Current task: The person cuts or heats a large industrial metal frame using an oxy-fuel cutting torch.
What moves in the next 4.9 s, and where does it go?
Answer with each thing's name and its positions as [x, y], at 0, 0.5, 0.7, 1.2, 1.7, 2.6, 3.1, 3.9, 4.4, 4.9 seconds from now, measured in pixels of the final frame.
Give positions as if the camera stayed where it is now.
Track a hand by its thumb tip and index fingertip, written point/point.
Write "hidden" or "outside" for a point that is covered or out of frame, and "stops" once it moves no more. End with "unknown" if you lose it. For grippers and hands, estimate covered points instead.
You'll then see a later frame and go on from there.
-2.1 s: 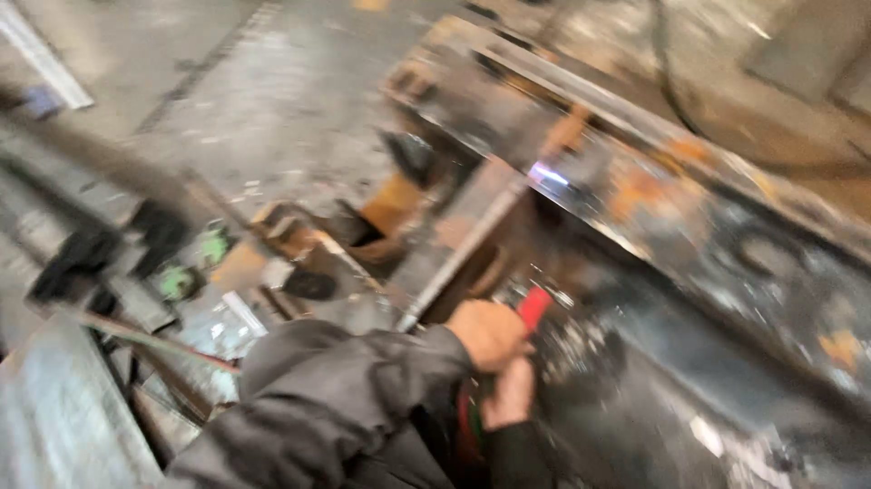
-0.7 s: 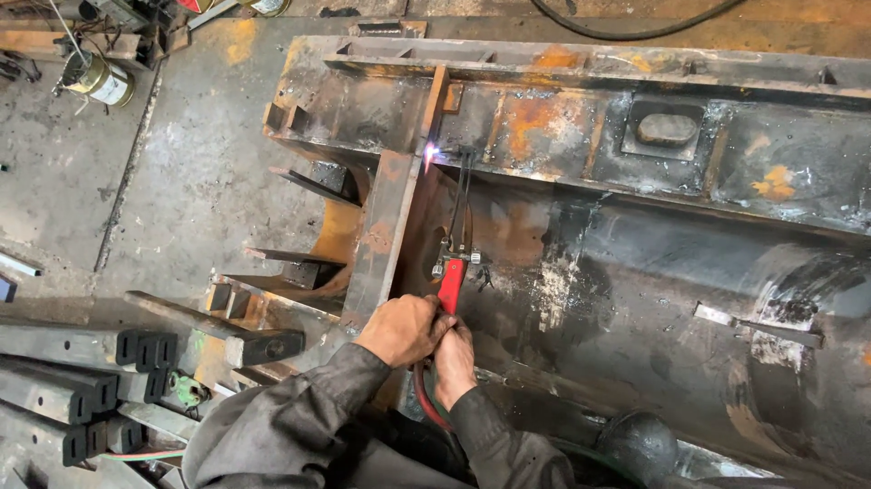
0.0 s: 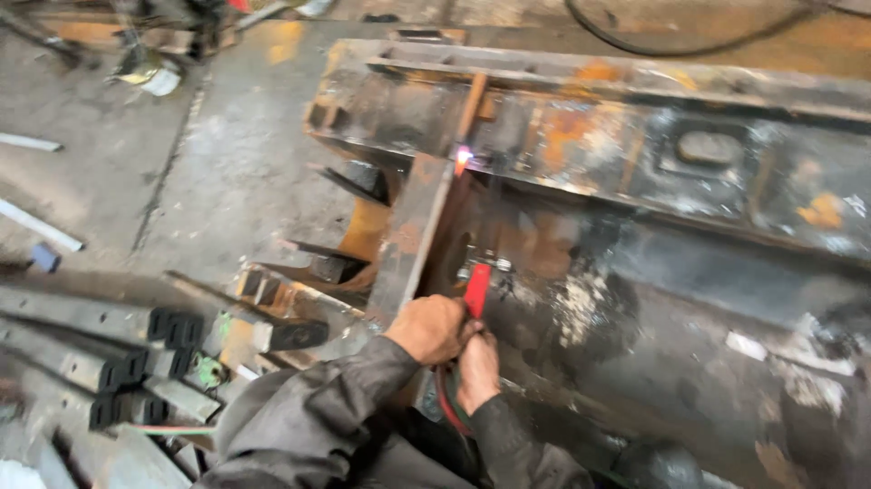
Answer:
right hand: [470, 324]/[458, 321] [474, 309]/[452, 311] [478, 311]/[456, 311] [472, 320]/[456, 319] [463, 317]/[449, 314] [457, 317]/[440, 320] stops

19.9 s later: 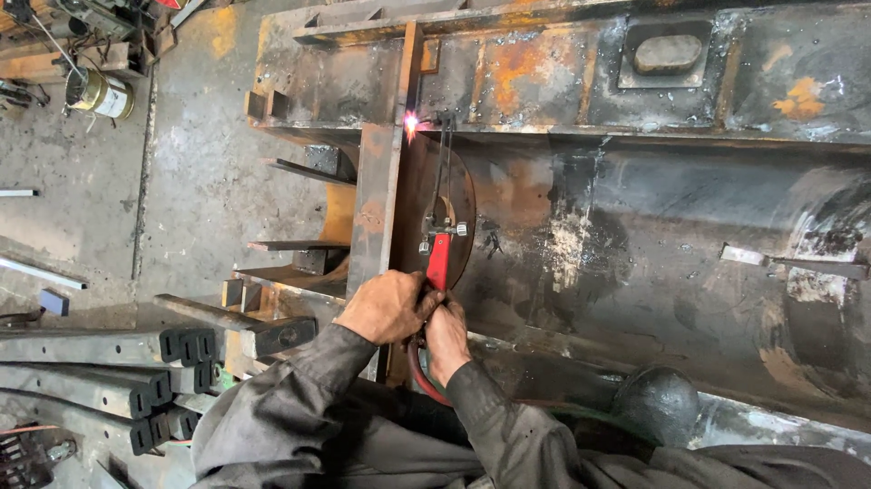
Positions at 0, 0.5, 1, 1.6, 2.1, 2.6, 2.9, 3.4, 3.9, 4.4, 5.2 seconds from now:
left hand: [440, 296]/[421, 292] [442, 294]/[422, 291] [441, 293]/[420, 291] [439, 296]/[420, 292] [439, 297]/[419, 293] [440, 299]/[420, 293] [440, 300]/[417, 294] [441, 303]/[415, 299] stops

